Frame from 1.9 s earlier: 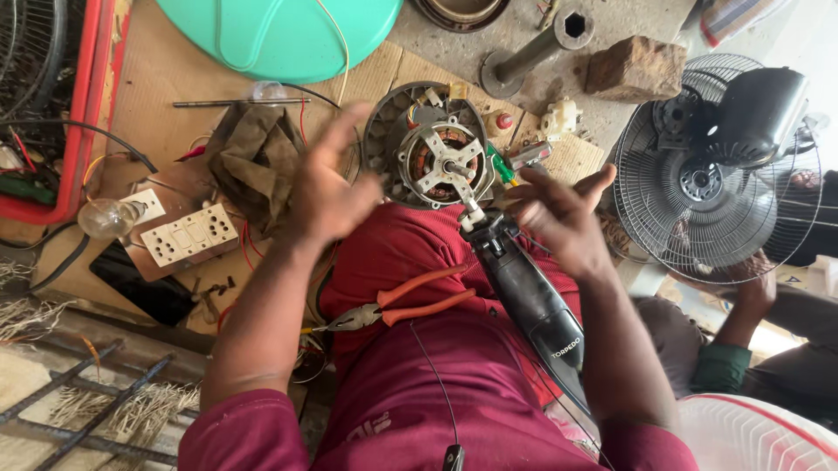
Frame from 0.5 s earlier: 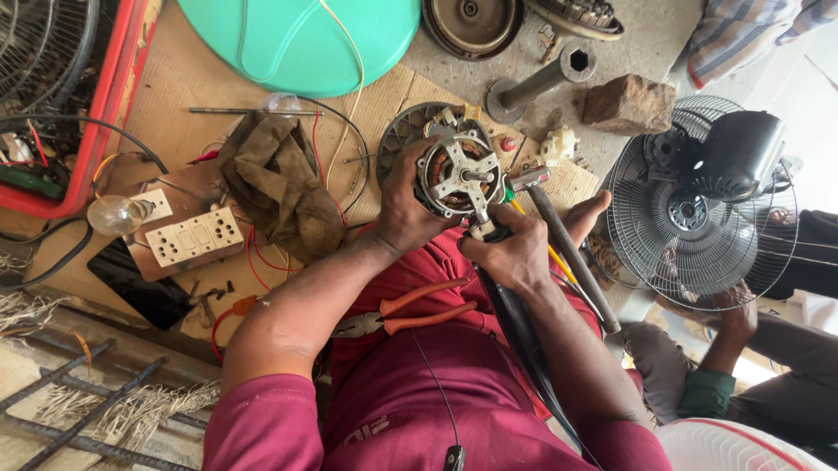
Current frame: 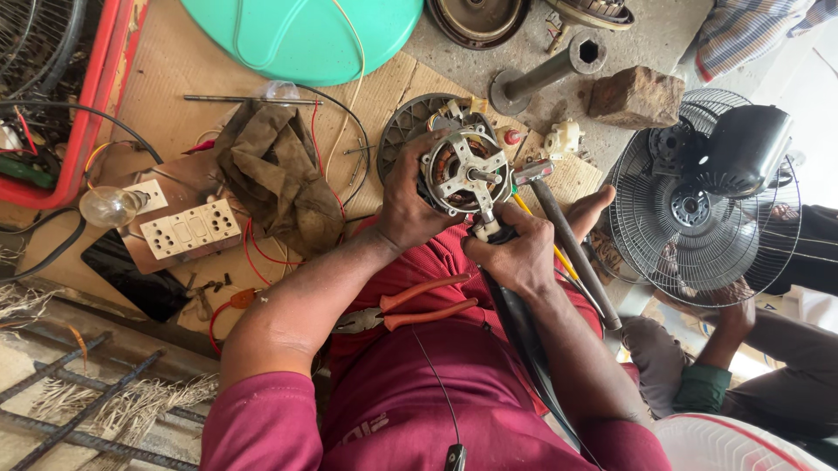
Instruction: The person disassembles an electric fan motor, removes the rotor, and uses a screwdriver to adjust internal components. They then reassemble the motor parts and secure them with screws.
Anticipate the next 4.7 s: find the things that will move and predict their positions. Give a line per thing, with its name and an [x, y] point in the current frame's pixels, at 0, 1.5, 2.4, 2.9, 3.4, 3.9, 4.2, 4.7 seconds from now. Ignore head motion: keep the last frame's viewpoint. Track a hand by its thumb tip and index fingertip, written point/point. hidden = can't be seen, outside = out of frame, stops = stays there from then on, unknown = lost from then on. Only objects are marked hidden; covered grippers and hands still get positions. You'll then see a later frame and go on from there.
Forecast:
rotor with shaft and silver end bracket: [470, 173] [537, 186] [564, 216] [539, 210] [542, 233] [541, 233] [528, 221] [526, 223]
black plastic fan neck column: [524, 330] [531, 341] [548, 372] [529, 352] [536, 367] [530, 362] [520, 348] [526, 355]
left hand: [477, 212]/[435, 136] [471, 195]/[437, 137] [525, 251]/[564, 202] [509, 276]/[516, 218] [526, 290]/[524, 223] [520, 210]/[513, 243] [520, 268]/[510, 204] [481, 205]/[494, 225]
right hand: [476, 241]/[484, 218] [520, 277]/[513, 242] [590, 315]/[546, 265] [549, 270]/[547, 205] [617, 248]/[539, 176] [615, 235]/[516, 177] [616, 181]/[524, 161] [561, 241]/[511, 175]

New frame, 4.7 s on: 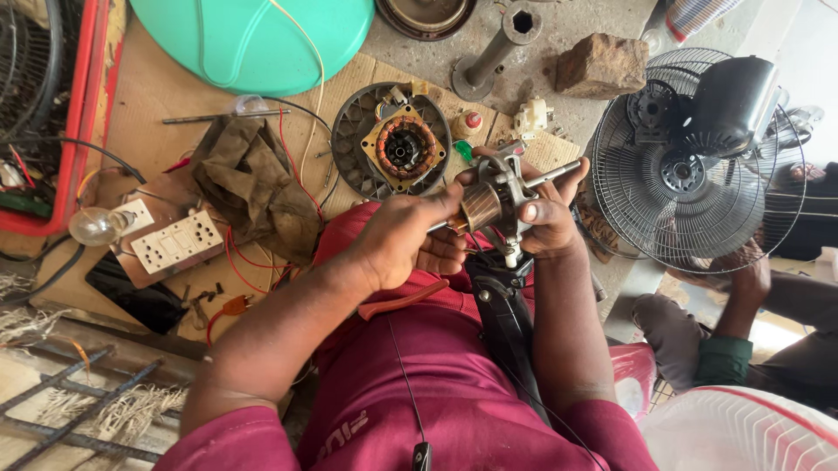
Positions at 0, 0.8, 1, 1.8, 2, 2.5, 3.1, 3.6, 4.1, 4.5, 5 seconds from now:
rotor with shaft and silver end bracket: [496, 199] [494, 199] [499, 197] [502, 199] [502, 199] [516, 193] [522, 198] [511, 207] stops
left hand: [447, 185]/[465, 205] [483, 215]/[472, 193] [490, 244]/[464, 179] [458, 228]/[448, 206] [458, 225]/[448, 205] [364, 233]/[366, 220] [285, 164]/[282, 159] [487, 247]/[479, 201] [488, 239]/[485, 217] [484, 205]/[476, 196] [469, 180]/[483, 203]
right hand: [528, 212]/[479, 153] [530, 212]/[480, 153] [534, 212]/[483, 153] [539, 209]/[489, 149] [540, 209]/[491, 148] [552, 203]/[506, 143] [557, 206]/[508, 156] [554, 217]/[494, 161] [555, 221]/[498, 162] [562, 221]/[505, 161] [555, 218]/[502, 157]

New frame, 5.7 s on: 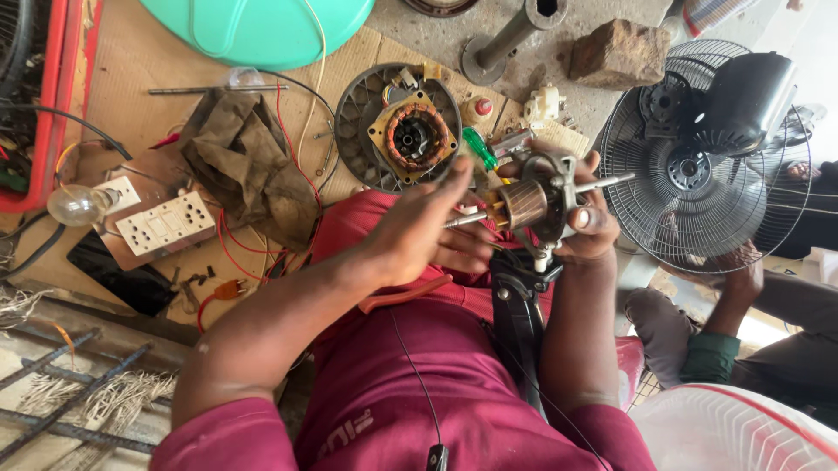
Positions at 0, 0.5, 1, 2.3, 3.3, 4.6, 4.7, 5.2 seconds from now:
rotor with shaft and silver end bracket: [537, 200] [584, 191] [517, 238] [337, 275] [421, 120] [425, 101] [406, 113] [408, 126]
copper-wound stator with end cover: [414, 136] [414, 136] [414, 136] [420, 124] [571, 162] [554, 166] [547, 169] [522, 173]
black plastic fan neck column: [520, 330] [538, 322] [517, 337] [484, 321] [500, 272] [490, 264] [486, 259] [493, 297]
left hand: [458, 172]/[475, 196] [396, 227]/[390, 211] [452, 233]/[453, 176] [291, 251]/[328, 221] [405, 61]/[411, 86] [404, 189]/[398, 195] [399, 196]/[394, 195] [430, 205]/[414, 176]
right hand: [576, 218]/[532, 144] [605, 223]/[607, 138] [589, 236]/[489, 187] [458, 97]/[407, 102] [623, 149]/[567, 127] [603, 152]/[556, 132] [600, 155]/[567, 134] [565, 168]/[592, 146]

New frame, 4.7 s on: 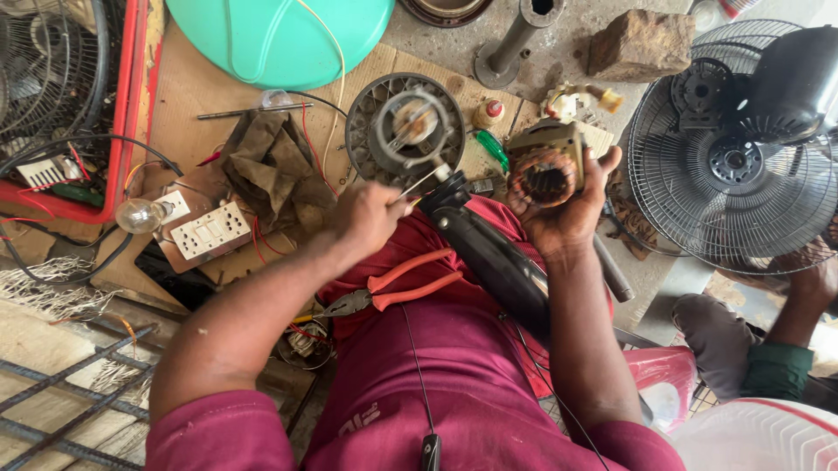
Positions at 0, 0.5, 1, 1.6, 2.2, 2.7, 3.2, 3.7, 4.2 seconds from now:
copper-wound stator with end cover: [546, 167] [519, 173] [465, 180] [435, 138] [421, 120] [411, 128] [417, 135] [414, 140] [411, 131]
black plastic fan neck column: [495, 262] [500, 291] stops
left hand: [409, 206]/[404, 205] [430, 210]/[417, 184] [472, 208]/[464, 139] [431, 197]/[416, 93] [394, 140]/[412, 125] [391, 142]/[404, 140] [401, 147]/[408, 145] [400, 158]/[407, 148] [407, 154]/[416, 150]
right hand: [603, 151]/[571, 133] [564, 165]/[596, 142] [477, 259]/[538, 183] [523, 122]/[474, 113] [463, 76]/[458, 91] [447, 93]/[442, 97] [454, 102]/[443, 107] [449, 108]/[440, 110] [462, 102]/[467, 111]

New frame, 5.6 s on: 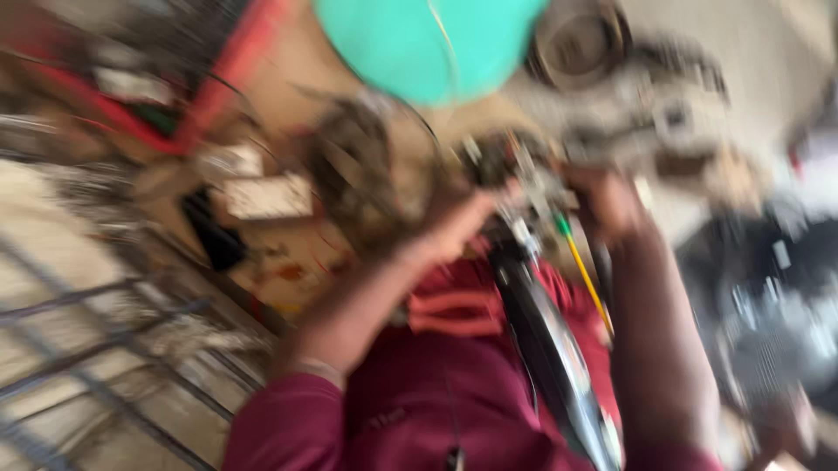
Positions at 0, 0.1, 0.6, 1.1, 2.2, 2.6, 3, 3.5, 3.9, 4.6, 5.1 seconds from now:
copper-wound stator with end cover: [521, 181] [514, 174] [520, 175] [519, 170] [503, 178] [507, 182] [504, 184] [505, 176] [508, 183] [511, 167] [518, 156]
left hand: [513, 191]/[504, 195] [508, 188]/[501, 189] [513, 181]/[510, 174] [517, 181]/[506, 171] [459, 192]/[458, 169] [464, 194]/[463, 173] [467, 192]/[467, 171] [477, 174]/[482, 167] [494, 182]/[482, 162] [507, 173]/[496, 154] [522, 169]/[506, 145]
right hand: [561, 182]/[548, 167] [559, 171]/[546, 165] [553, 160]/[546, 173] [550, 155]/[551, 150] [481, 185]/[524, 140] [483, 194]/[522, 146] [484, 189]/[524, 147] [491, 190]/[530, 139] [536, 181]/[534, 156] [526, 172]/[536, 156] [530, 164]/[543, 158]

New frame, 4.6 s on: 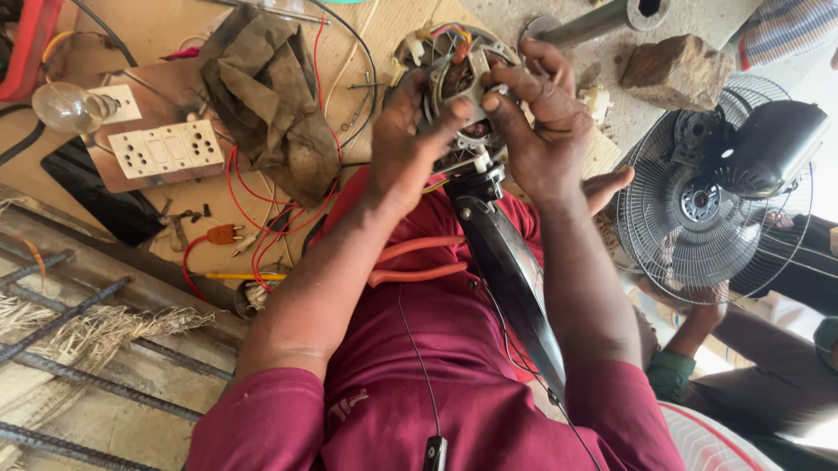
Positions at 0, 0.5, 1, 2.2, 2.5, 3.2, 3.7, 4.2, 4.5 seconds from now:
rotor with shaft and silver end bracket: hidden hidden hidden [538, 251] [586, 240] [525, 203] [499, 170] [505, 163] [506, 171]
copper-wound stator with end cover: [467, 94] [476, 78] [482, 104] [624, 274] [592, 232] [520, 194] [496, 163] [499, 160] [503, 164]
black plastic fan neck column: [511, 281] [511, 281] [511, 281] [536, 367] [536, 369] [520, 337] [506, 325] [495, 281] [500, 301]
left hand: [462, 103]/[448, 73] [481, 97]/[460, 62] [477, 114]/[467, 81] [522, 208]/[530, 180] [566, 267]/[571, 179] [524, 215]/[521, 158] [485, 161]/[496, 125] [497, 151]/[500, 133] [507, 163]/[503, 134]
right hand: [486, 101]/[499, 80] [491, 91]/[507, 82] [548, 153]/[530, 144] [619, 295]/[602, 214] [594, 279]/[575, 200] [550, 250]/[502, 202] [519, 227]/[440, 233] [521, 204]/[462, 206] [523, 204]/[489, 206]

